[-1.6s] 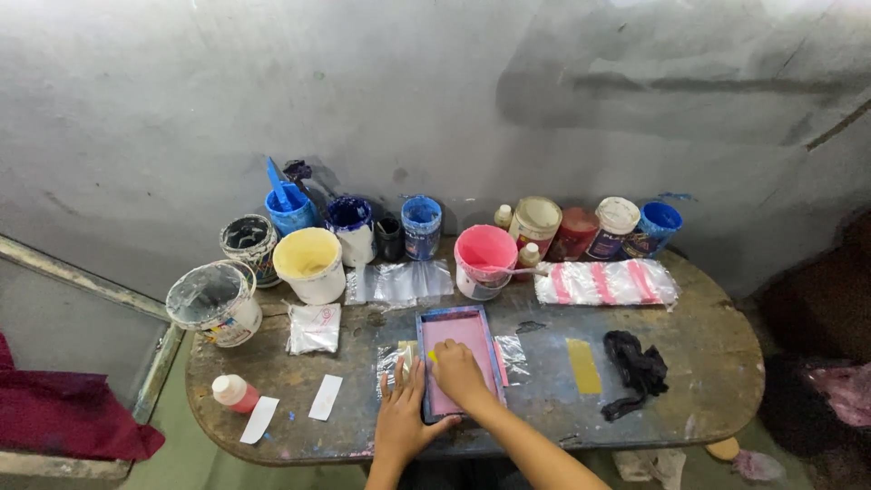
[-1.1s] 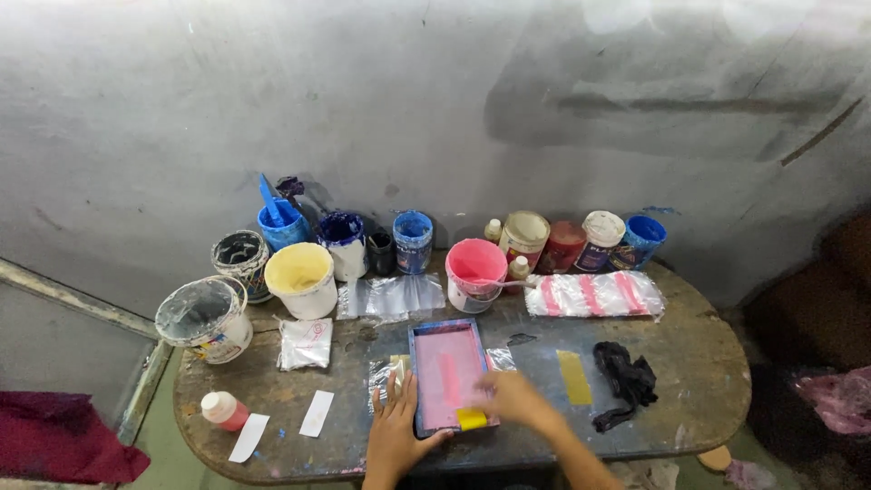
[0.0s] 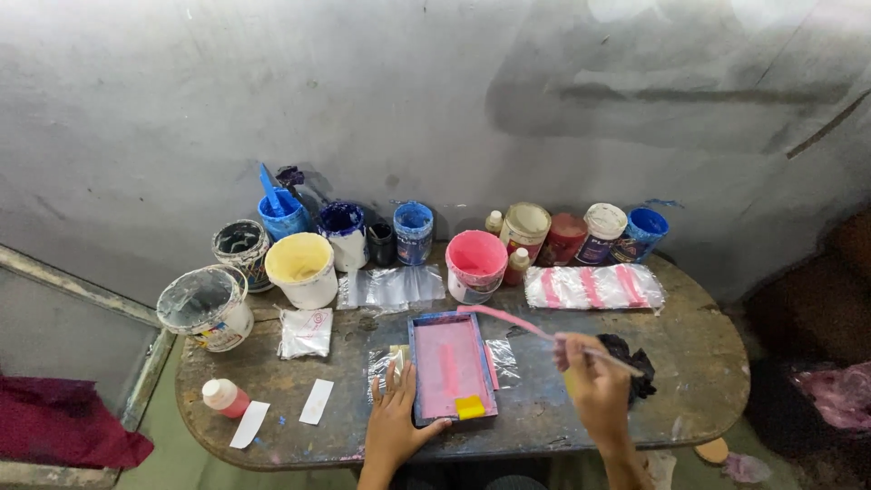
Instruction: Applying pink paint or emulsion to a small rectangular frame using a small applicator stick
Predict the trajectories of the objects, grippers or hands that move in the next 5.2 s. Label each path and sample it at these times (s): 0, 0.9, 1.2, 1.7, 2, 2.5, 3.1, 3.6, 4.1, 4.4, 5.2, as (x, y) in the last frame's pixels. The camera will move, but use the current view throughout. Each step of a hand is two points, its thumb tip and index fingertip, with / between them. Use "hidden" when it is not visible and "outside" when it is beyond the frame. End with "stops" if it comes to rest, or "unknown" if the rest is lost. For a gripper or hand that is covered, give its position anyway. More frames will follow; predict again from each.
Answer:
small yellow squeegee: (468, 407) (468, 407) (468, 407) (468, 407) (468, 407) (462, 400) (445, 352) (449, 348) (448, 378) (445, 348) (442, 356)
thin pink-coated applicator stick: (547, 335) (502, 390) (498, 404) (534, 273) (497, 271) stops
right hand: (570, 349)/(557, 342) (509, 397)/(503, 398) (500, 410)/(497, 413) (545, 280)/(536, 277) (484, 272)/(498, 274) (462, 406)/(459, 396) (448, 359)/(451, 357) (449, 347)/(459, 356) (451, 380)/(455, 381) (453, 351)/(442, 346) (460, 360)/(439, 360)

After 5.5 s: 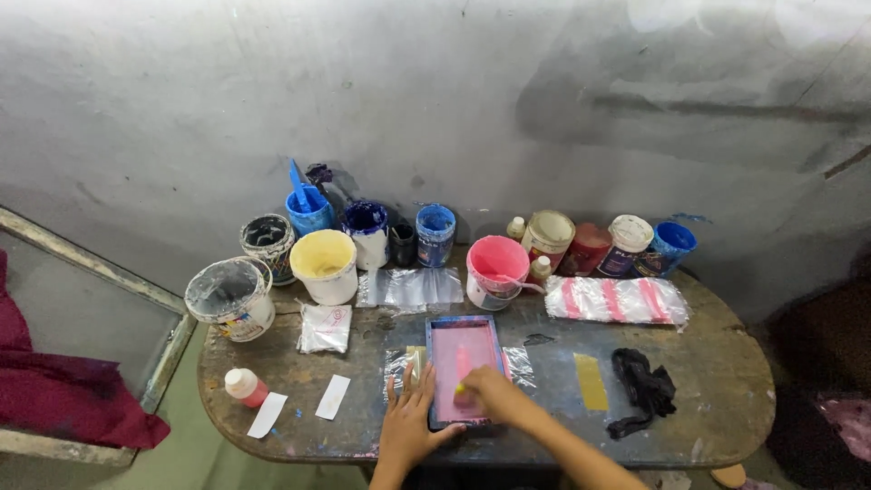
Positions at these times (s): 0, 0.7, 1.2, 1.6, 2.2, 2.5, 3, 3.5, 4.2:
small yellow squeegee: (461, 389) (464, 346) (460, 342) (459, 372) (457, 344) (454, 355) (463, 371) (464, 358) (462, 338)
right hand: (460, 397)/(459, 397) (470, 351)/(462, 348) (461, 346)/(455, 345) (466, 380)/(457, 374) (469, 351)/(452, 352) (470, 363)/(451, 358) (461, 378)/(460, 381) (467, 365)/(459, 364) (469, 344)/(456, 341)

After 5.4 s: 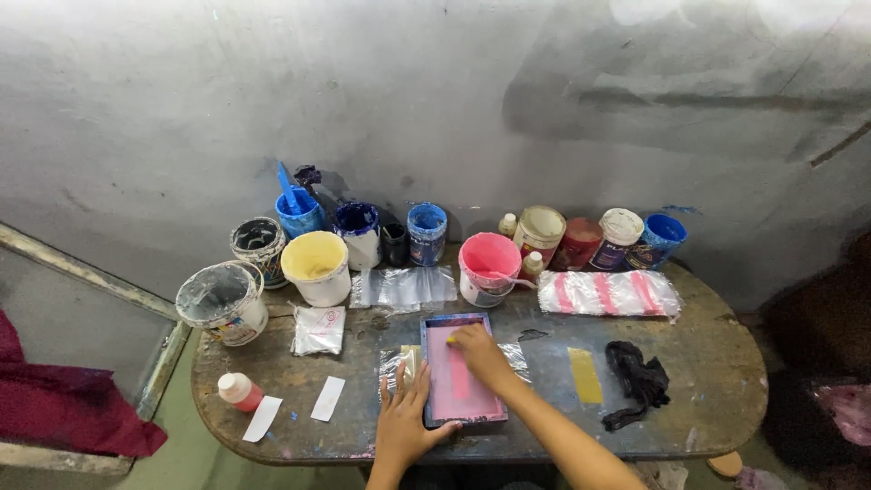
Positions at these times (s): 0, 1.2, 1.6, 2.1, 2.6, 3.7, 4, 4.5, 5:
small yellow squeegee: (452, 340) (475, 389) (472, 401) (461, 340) (445, 378) (446, 337) (446, 330) (457, 337) (462, 381)
right hand: (464, 347)/(448, 342) (486, 396)/(475, 394) (472, 406)/(476, 407) (460, 343)/(452, 345) (451, 394)/(442, 385) (449, 340)/(441, 338) (448, 335)/(441, 335) (465, 351)/(451, 345) (469, 396)/(457, 385)

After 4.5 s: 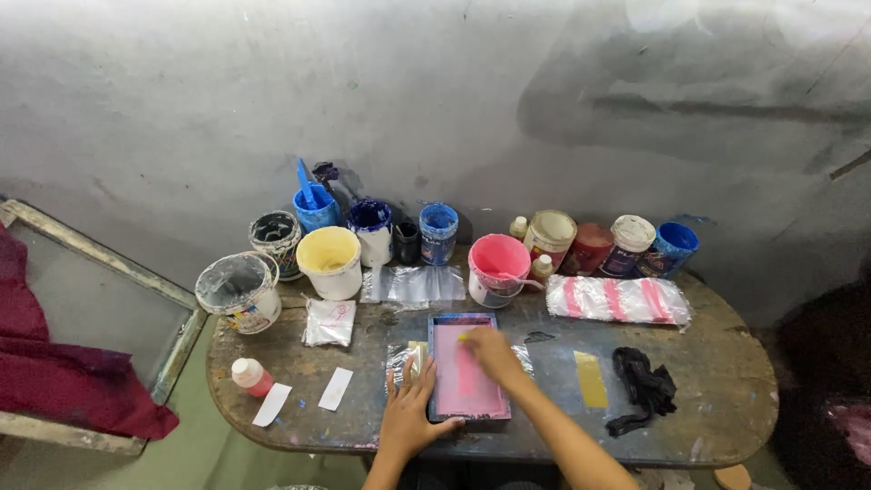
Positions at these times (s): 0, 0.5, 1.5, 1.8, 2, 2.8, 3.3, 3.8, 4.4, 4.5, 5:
small yellow squeegee: (464, 336) (468, 380) (454, 361) (444, 351) (442, 389) (455, 366) (472, 341) (478, 337) (450, 348) (460, 342) (462, 332)
left hand: (461, 423)/(433, 363) (460, 415)/(434, 361) (461, 427)/(429, 362) (462, 428)/(427, 361) (459, 428)/(428, 362) (460, 428)/(434, 367) (461, 426)/(434, 367) (442, 379)/(427, 349) (434, 365)/(432, 343) stops
right hand: (471, 350)/(459, 344) (474, 395)/(463, 383) (464, 368)/(453, 367) (455, 355)/(441, 352) (452, 392)/(440, 391) (467, 374)/(451, 368) (473, 347)/(467, 345) (472, 341)/(476, 339) (453, 352)/(455, 351) (456, 342)/(464, 347) (458, 333)/(463, 340)

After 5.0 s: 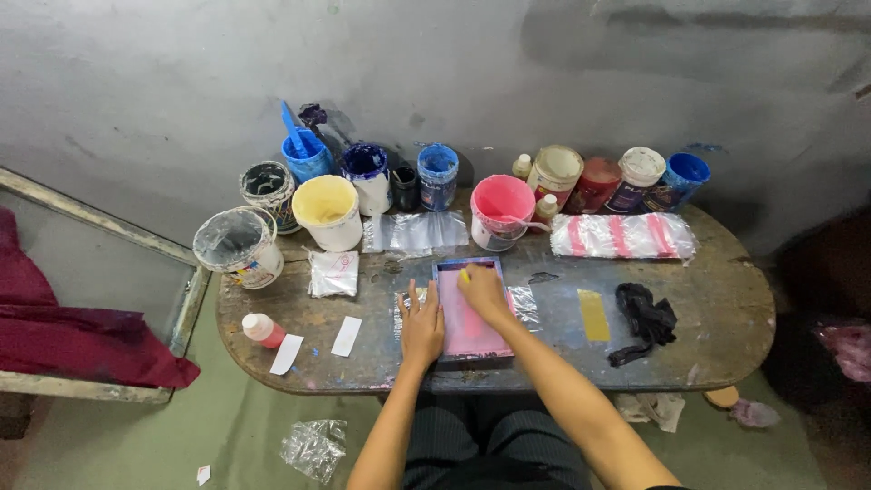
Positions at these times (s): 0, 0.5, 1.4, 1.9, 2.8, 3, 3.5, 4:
small yellow squeegee: (465, 275) (470, 273) (466, 322) (460, 270) (467, 309) (458, 276) (448, 306) (472, 269)
right hand: (461, 275)/(467, 282) (467, 275)/(472, 279) (476, 325)/(463, 328) (461, 273)/(460, 273) (474, 315)/(469, 317) (461, 274)/(456, 276) (460, 306)/(448, 307) (479, 271)/(470, 269)

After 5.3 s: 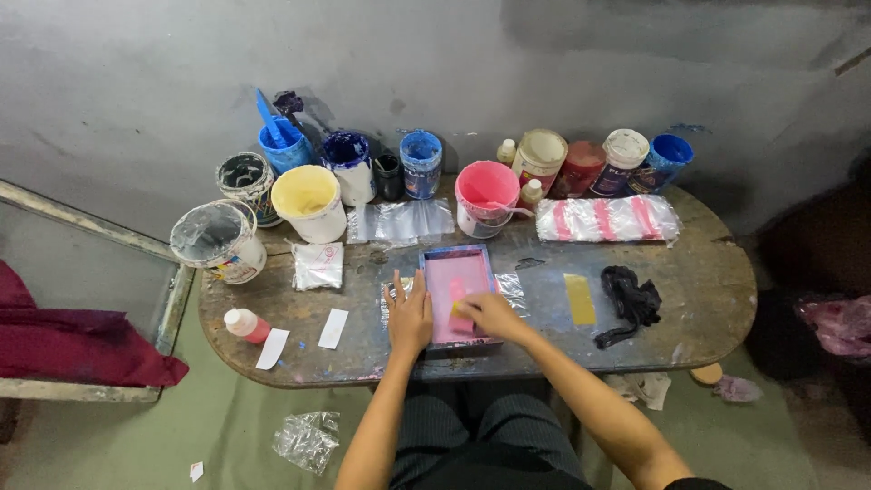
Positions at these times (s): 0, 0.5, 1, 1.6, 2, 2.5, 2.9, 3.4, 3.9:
small yellow squeegee: (459, 309) (453, 292) (457, 274) (451, 271) (455, 313) (462, 277) (453, 292) (452, 273) (455, 268)
right hand: (458, 306)/(456, 307) (460, 296)/(449, 295) (465, 279)/(454, 277) (454, 272)/(446, 273) (464, 313)/(451, 314) (467, 280)/(457, 278) (463, 294)/(450, 292) (456, 274)/(448, 273) (457, 269)/(449, 267)

